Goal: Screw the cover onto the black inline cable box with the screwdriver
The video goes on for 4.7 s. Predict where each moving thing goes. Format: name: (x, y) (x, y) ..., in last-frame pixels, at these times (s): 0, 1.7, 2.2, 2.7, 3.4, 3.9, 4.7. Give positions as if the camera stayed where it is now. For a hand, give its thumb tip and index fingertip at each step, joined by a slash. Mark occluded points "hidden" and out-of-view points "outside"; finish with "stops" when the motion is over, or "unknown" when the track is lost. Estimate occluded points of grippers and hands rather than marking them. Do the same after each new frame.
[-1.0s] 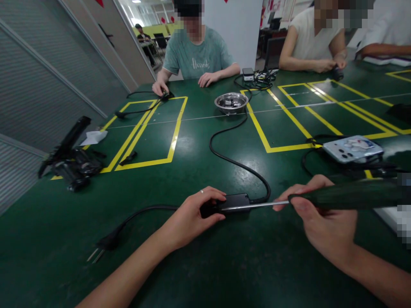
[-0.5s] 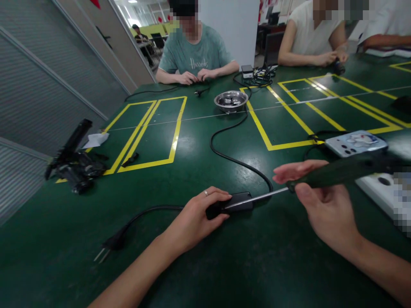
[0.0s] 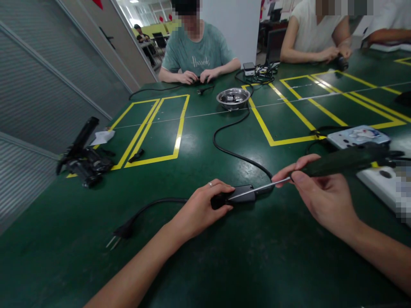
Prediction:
green-handled screwdriver: (299, 175) (295, 170) (306, 166) stops
black cable box cover: (236, 194) (175, 160) (159, 159) (205, 177) (268, 147) (304, 136) (267, 150)
black cable box base: (238, 200) (177, 166) (162, 166) stops
black power cable with inline circuit board: (236, 197) (175, 162) (161, 163) (157, 161) (160, 160) (163, 162) (153, 155)
left hand: (230, 207)/(237, 192) (181, 170)/(178, 154) (168, 164)/(160, 155) (211, 187)/(206, 169) (180, 167)/(172, 155) (167, 166)/(161, 162) (158, 158)/(148, 156)
right hand: (293, 175)/(297, 166) (289, 157)/(295, 155) unknown

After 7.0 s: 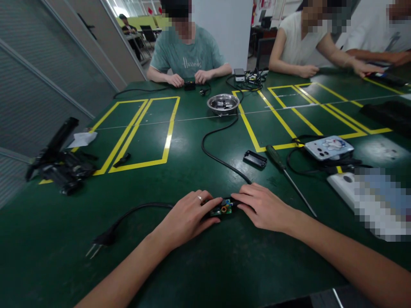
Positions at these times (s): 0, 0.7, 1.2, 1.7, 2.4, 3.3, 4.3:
black cable box cover: (255, 160) (255, 160) (255, 160) (254, 163) (257, 165) (255, 171) (220, 204)
left hand: (217, 219)/(223, 200) (204, 210)/(206, 204) (203, 210)/(204, 211) (206, 208)/(212, 194) (206, 209)/(214, 199) (208, 209)/(214, 200) (201, 211)/(203, 211)
right hand: (241, 206)/(232, 199) (240, 207)/(236, 205) (247, 191)/(242, 181) (257, 173)/(256, 160) (261, 171)/(261, 155) (260, 180)/(263, 154) (234, 215)/(222, 197)

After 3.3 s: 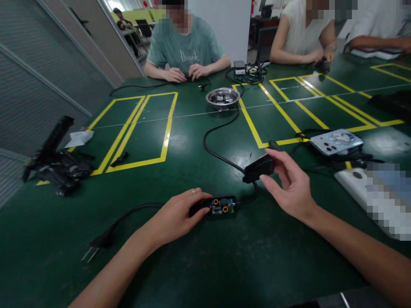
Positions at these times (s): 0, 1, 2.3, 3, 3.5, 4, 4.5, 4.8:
green-handled screwdriver: (288, 169) (288, 169) (290, 171) (311, 146) (309, 151) (295, 161) (292, 162) (292, 162)
black cable box cover: (259, 169) (222, 205) (224, 206) (225, 202) stops
left hand: (208, 210)/(215, 199) (201, 212)/(204, 211) (238, 227)/(241, 195) (226, 221)/(238, 212) (225, 218)/(238, 209) (228, 214)/(235, 202) (228, 214)/(235, 201) (229, 213)/(235, 196)
right hand: (264, 178)/(267, 150) (236, 216)/(224, 197) (278, 157)/(284, 157) (302, 137)/(312, 133) (301, 142)/(304, 141) (291, 150)/(290, 151) (287, 153)/(288, 154) (286, 153)/(288, 155)

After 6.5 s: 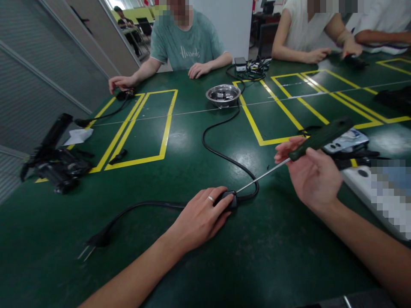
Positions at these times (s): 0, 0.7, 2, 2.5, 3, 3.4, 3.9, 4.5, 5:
green-handled screwdriver: (293, 156) (335, 145) (276, 167) (277, 167) (281, 163) (280, 166) (277, 168) stops
left hand: (226, 213)/(233, 197) (225, 213)/(231, 195) (208, 192)/(217, 197) (209, 194)/(218, 198) (213, 200)/(216, 203) (217, 207)/(214, 206) (217, 211)/(215, 197) stops
right hand: (306, 147)/(295, 144) (342, 129)/(339, 130) (286, 157)/(279, 159) (286, 156)/(280, 159) (289, 154)/(282, 156) (287, 156)/(281, 158) (280, 165)/(278, 159) (278, 171)/(273, 156) (275, 170)/(270, 162)

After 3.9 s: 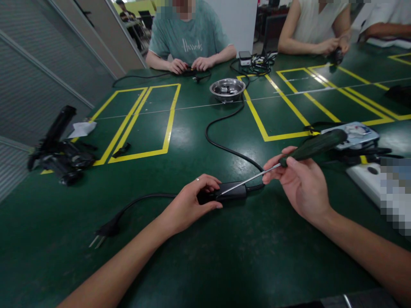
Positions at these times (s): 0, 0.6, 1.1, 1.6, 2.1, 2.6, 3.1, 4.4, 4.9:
green-handled screwdriver: (283, 163) (282, 164) (283, 164) (282, 163) (282, 166) (281, 166) (274, 167) (290, 186) (290, 186)
black cable box cover: (230, 190) (230, 189) (231, 190) (230, 191) (231, 192) (230, 193) (230, 193) (141, 159) (136, 157)
black cable box base: (231, 197) (230, 196) (231, 197) (230, 197) (231, 198) (231, 198) (231, 199) (144, 164) (143, 166)
black power cable with inline circuit board: (230, 192) (230, 192) (231, 193) (230, 194) (231, 196) (231, 197) (230, 196) (141, 162) (139, 164)
left hand: (221, 205)/(218, 192) (221, 204)/(220, 191) (221, 203)/(220, 190) (219, 203)/(223, 191) (217, 204)/(224, 191) (217, 193)/(225, 193) (217, 194)/(223, 193) (151, 163)/(149, 150) (151, 160)/(147, 146)
right hand: (288, 159)/(286, 152) (286, 164)/(282, 148) (283, 163)/(278, 155) (280, 162)/(277, 159) (282, 160)/(279, 159) (286, 165)/(285, 159) (280, 163)/(278, 160) unknown

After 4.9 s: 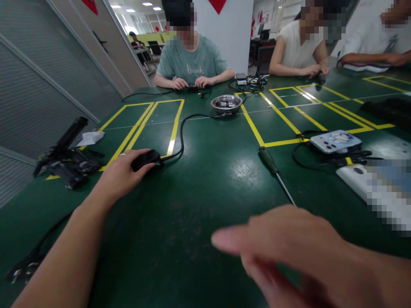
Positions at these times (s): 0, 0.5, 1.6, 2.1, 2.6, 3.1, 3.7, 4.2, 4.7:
black cable box cover: (146, 159) (207, 186) (268, 147) (253, 153) stops
black cable box base: (149, 168) (149, 168) (149, 168) (149, 168) (148, 170) (209, 174) (223, 203) stops
black power cable with inline circuit board: (148, 165) (148, 165) (139, 160) (127, 151) (124, 150) (142, 150) (212, 186) (225, 198) (224, 200)
left hand: (158, 164)/(155, 151) (213, 199)/(213, 177) (149, 162)/(137, 158) (138, 155)/(121, 150) (135, 153)/(118, 147) (151, 155)/(138, 148) (217, 194)/(207, 183) (225, 212)/(227, 190) (226, 211)/(227, 195)

